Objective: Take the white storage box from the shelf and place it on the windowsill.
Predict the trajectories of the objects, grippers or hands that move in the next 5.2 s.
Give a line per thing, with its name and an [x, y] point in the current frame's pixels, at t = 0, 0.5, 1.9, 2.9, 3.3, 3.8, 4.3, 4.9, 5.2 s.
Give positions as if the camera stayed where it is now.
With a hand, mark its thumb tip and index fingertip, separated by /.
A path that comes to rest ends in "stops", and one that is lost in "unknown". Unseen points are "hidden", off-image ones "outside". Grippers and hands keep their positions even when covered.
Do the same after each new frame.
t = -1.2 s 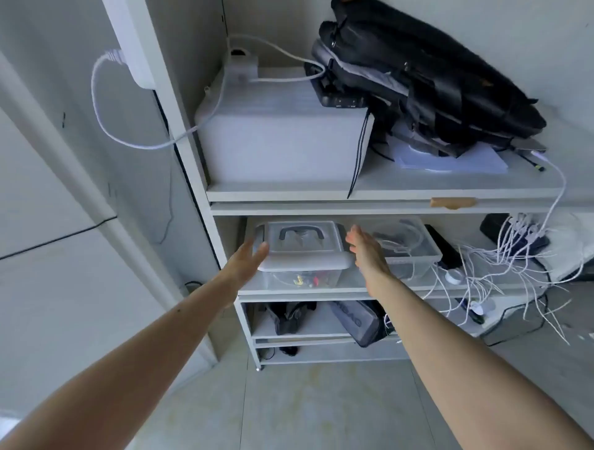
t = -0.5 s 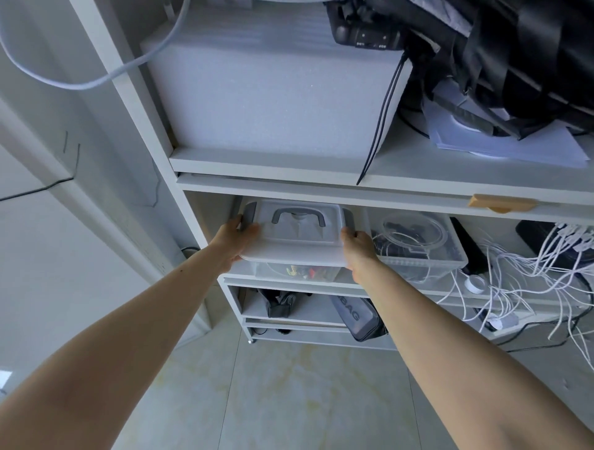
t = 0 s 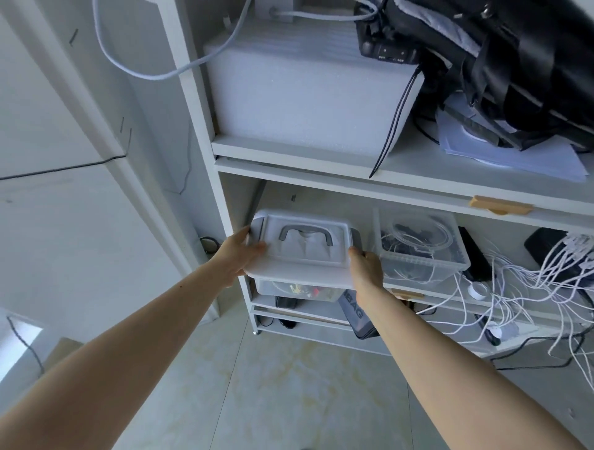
white storage box with gray handle: [303, 254] [206, 309] outside outside stops
left hand: [267, 243]/[252, 227] [156, 313]/[145, 290] outside outside outside outside outside outside outside
right hand: [353, 247]/[351, 256] [260, 287]/[265, 297] outside outside outside outside outside outside [18, 211]/[77, 203]

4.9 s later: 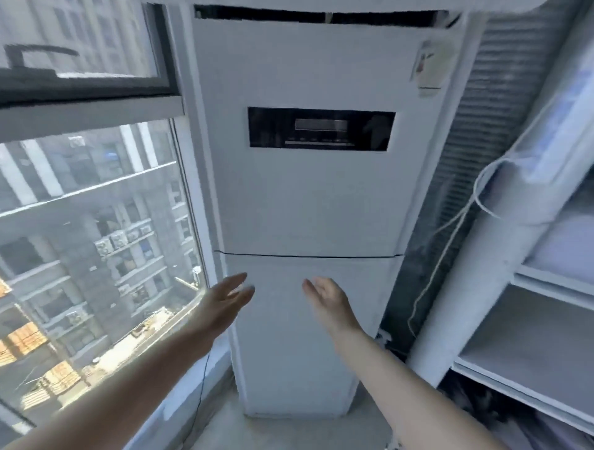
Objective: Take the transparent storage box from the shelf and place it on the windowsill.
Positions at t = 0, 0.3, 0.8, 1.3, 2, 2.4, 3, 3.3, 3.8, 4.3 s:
transparent storage box with cables: hidden outside outside outside outside [557, 384] [329, 396] [223, 407] [127, 389] [119, 401]
left hand: [254, 287]/[250, 274] [410, 293]/[398, 280] outside outside outside [563, 376]/[530, 364] [320, 400]/[302, 396] [203, 418]/[187, 419] [106, 393]/[86, 403] [100, 409]/[71, 421]
right hand: [303, 281]/[311, 277] [469, 298]/[466, 296] outside outside outside outside [360, 368]/[365, 378] [252, 372]/[263, 382] [148, 353]/[152, 358] [136, 371]/[138, 371]

